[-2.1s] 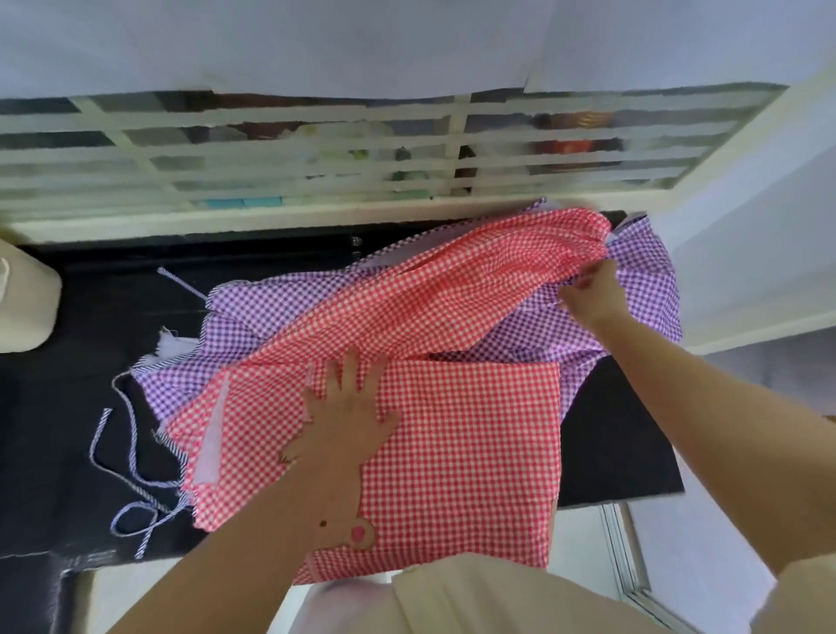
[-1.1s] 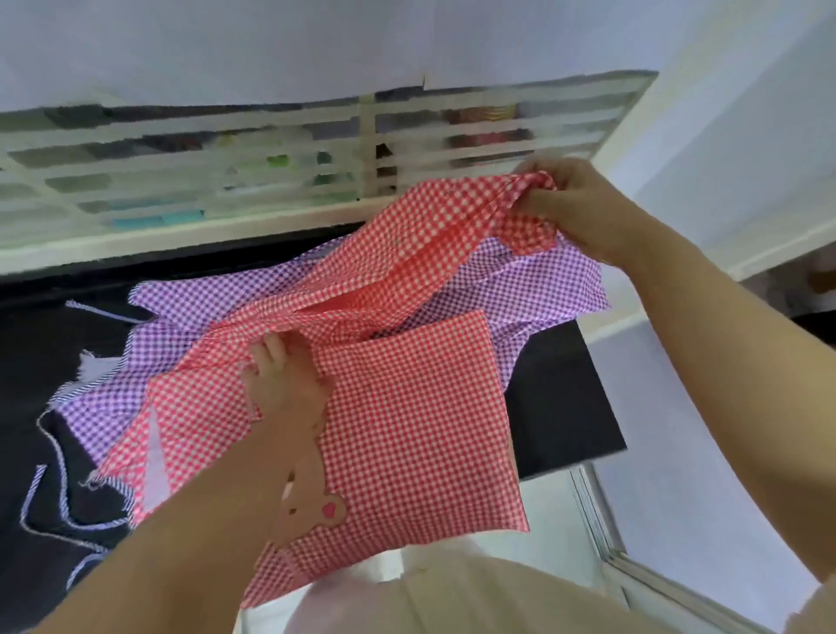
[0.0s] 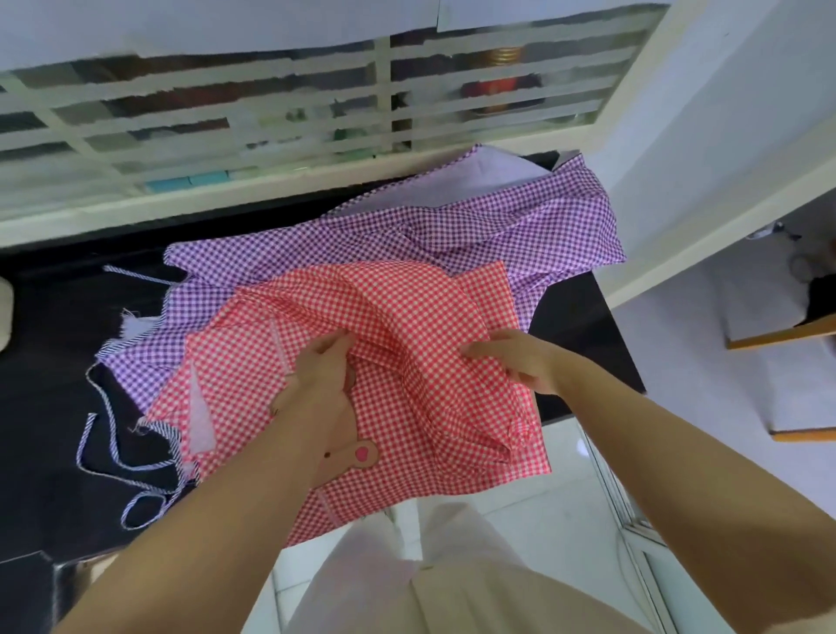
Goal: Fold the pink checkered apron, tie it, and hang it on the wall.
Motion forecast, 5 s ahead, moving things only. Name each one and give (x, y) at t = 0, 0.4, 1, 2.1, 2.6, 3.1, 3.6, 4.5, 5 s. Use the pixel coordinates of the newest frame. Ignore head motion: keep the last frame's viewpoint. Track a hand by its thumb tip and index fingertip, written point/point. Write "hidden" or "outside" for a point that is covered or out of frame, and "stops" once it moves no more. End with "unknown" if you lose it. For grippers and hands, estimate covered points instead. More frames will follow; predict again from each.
pink checkered apron: (366, 386) (372, 385) (363, 394) (353, 389) (369, 393) (383, 319) (404, 341) (341, 371) (314, 389)
left hand: (357, 334)/(351, 334) (338, 316)/(353, 316) (314, 387)/(315, 379) (412, 436)/(385, 397) (428, 421)/(395, 382) (444, 331)/(422, 296) (472, 369)/(435, 339) (274, 411)/(311, 395) (281, 450)/(288, 457)
right hand: (453, 345)/(464, 341) (476, 371)/(464, 355) (455, 387)/(456, 382) (496, 388)/(519, 379) (498, 376)/(495, 374) (529, 300)/(521, 311) (535, 305)/(528, 303) (284, 423)/(272, 350) (307, 359)/(290, 330)

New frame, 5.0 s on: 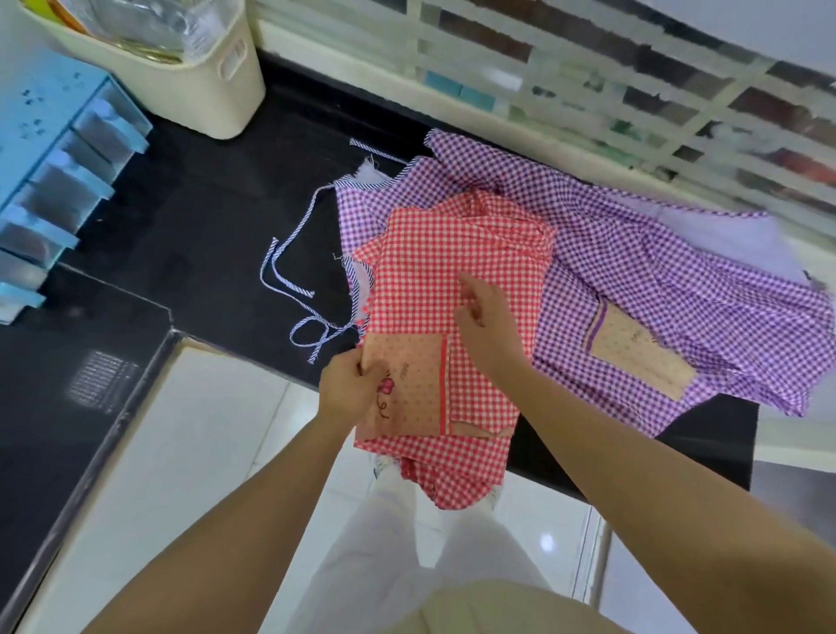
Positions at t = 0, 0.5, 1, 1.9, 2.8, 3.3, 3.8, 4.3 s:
pink checkered apron: (444, 333) (452, 333) (456, 323) (452, 326) (454, 308) (459, 299) (469, 285) (473, 275)
left hand: (382, 362)/(381, 372) (469, 358)/(444, 304) (493, 377)/(469, 279) (377, 480)/(417, 409) (395, 376)/(408, 350) (387, 342)/(396, 352) (416, 378)/(402, 314) (412, 307)/(397, 300)
right hand: (461, 304)/(460, 270) (548, 266)/(556, 233) (536, 228)/(548, 244) (480, 462)/(468, 397) (489, 359)/(492, 366) (481, 397)/(494, 347) (530, 312)/(513, 325) (536, 292)/(519, 305)

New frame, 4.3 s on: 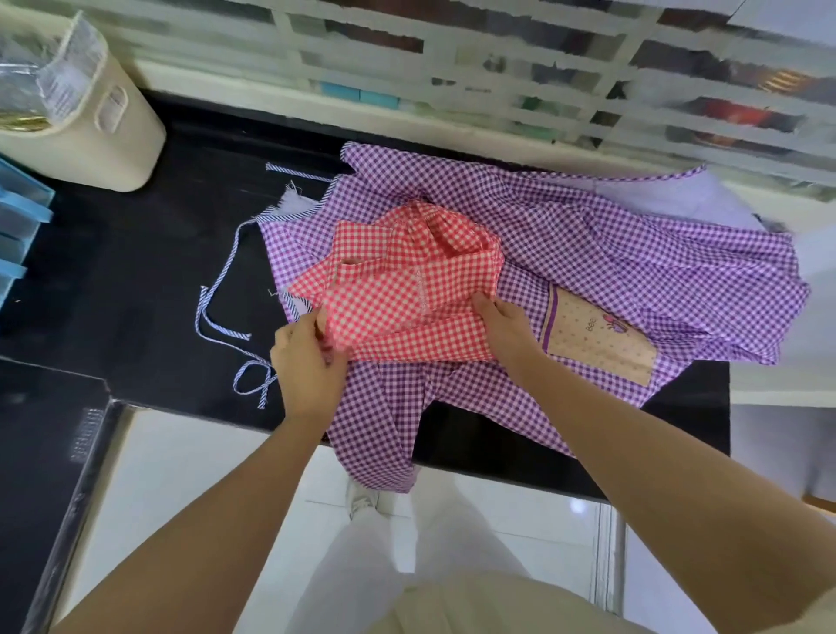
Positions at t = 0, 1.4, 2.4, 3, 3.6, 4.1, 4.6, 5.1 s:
pink checkered apron: (408, 288) (408, 280) (411, 255) (418, 252) (409, 255) (407, 265) (412, 236) (422, 204)
left hand: (350, 334)/(335, 328) (401, 364)/(408, 295) (353, 249)/(356, 236) (365, 221)/(347, 240) (367, 225)/(355, 238) (361, 231)/(348, 222) (398, 223)/(390, 233) (375, 214)/(388, 205)
right hand: (476, 293)/(462, 308) (425, 370)/(422, 288) (458, 263)/(466, 251) (486, 225)/(489, 237) (418, 262)/(445, 232) (416, 273)/(447, 250) (415, 245)/(431, 240) (462, 218)/(443, 207)

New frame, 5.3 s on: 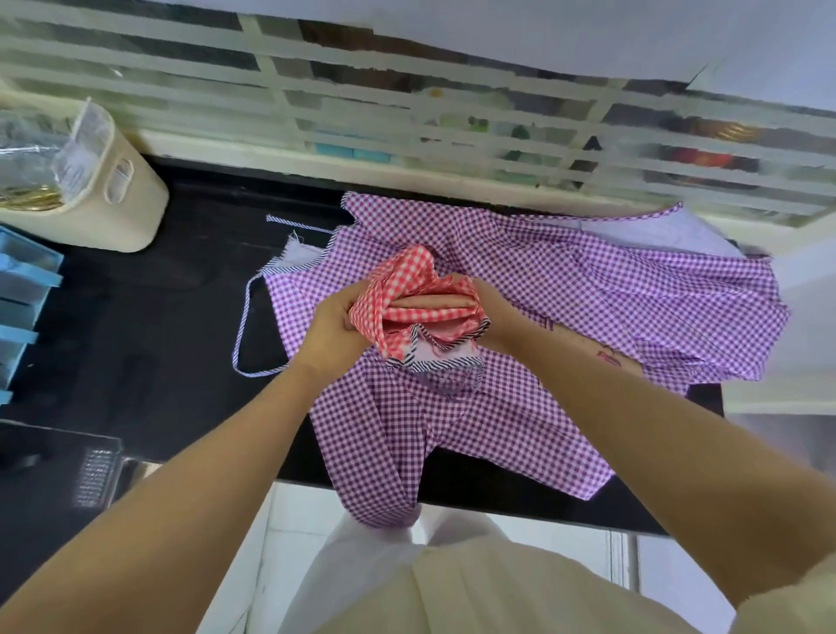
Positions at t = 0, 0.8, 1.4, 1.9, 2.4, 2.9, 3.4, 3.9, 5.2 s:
pink checkered apron: (418, 311) (406, 319) (397, 321) (405, 304) (386, 304) (391, 350) (398, 385) (396, 402) (395, 382)
left hand: (397, 324)/(399, 295) (383, 317)/(397, 314) (386, 302)/(368, 310) (402, 285)/(384, 293) (383, 284)/(361, 288) (393, 332)/(367, 327) (394, 365)/(372, 360) (395, 391)/(386, 370) (395, 365)/(373, 356)
right hand: (440, 310)/(430, 300) (433, 339)/(431, 335) (409, 313)/(433, 328) (420, 279)/(427, 312) (495, 237)/(439, 281) (442, 322)/(439, 319) (448, 355)/(448, 363) (488, 338)/(476, 335) (437, 358)/(438, 350)

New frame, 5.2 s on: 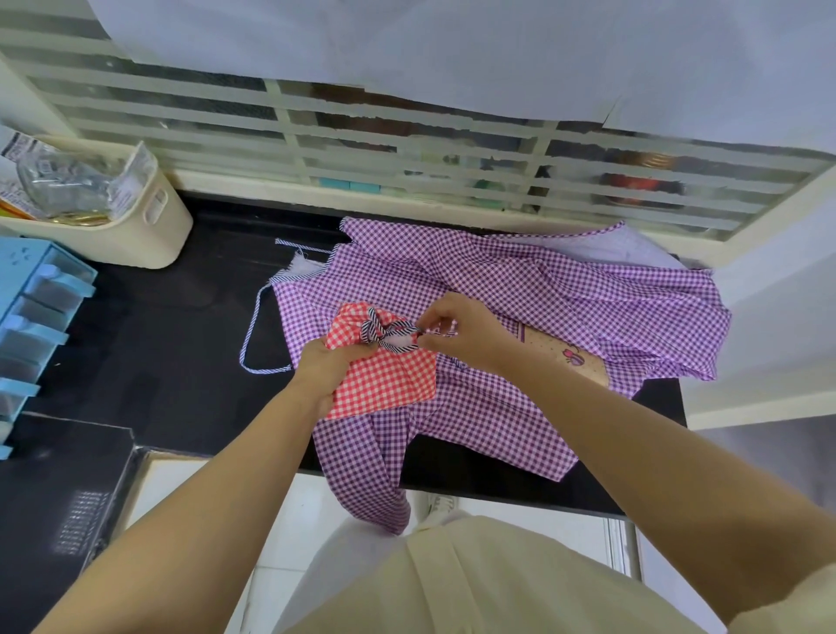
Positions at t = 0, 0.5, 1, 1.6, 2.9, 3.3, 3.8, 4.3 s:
pink checkered apron: (381, 362) (355, 335) (388, 326) (416, 357) (419, 296) (402, 345) (411, 399) (419, 402)
left hand: (381, 347)/(363, 342) (353, 318)/(334, 326) (383, 315)/(386, 320) (335, 291)/(349, 269) (363, 325)/(376, 340) (368, 356)/(380, 340) (403, 328)/(389, 358) (421, 388)/(401, 381)
right hand: (417, 340)/(417, 333) (412, 337)/(415, 363) (404, 330)/(425, 346) (436, 346)/(436, 345) (449, 306)/(462, 324) (413, 342)/(400, 360) (436, 383)/(429, 379) (419, 379)/(424, 380)

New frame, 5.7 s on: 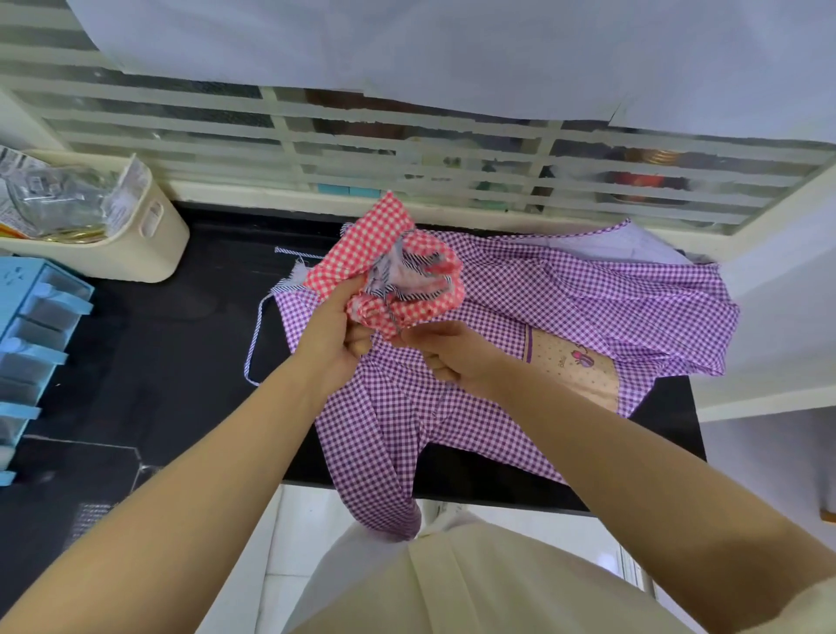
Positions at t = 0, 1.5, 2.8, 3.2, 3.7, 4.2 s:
pink checkered apron: (389, 272) (406, 321) (391, 342) (391, 317) (390, 393) (381, 395)
left hand: (365, 281)/(365, 300) (374, 316)/(355, 340) (369, 339)/(355, 364) (365, 307)/(348, 335) (351, 428)/(355, 415) (350, 416)/(345, 417)
right hand: (404, 340)/(396, 344) (441, 281)/(465, 314) (409, 325)/(434, 350) (430, 303)/(444, 322) (443, 348)/(417, 345) (382, 373)/(397, 392)

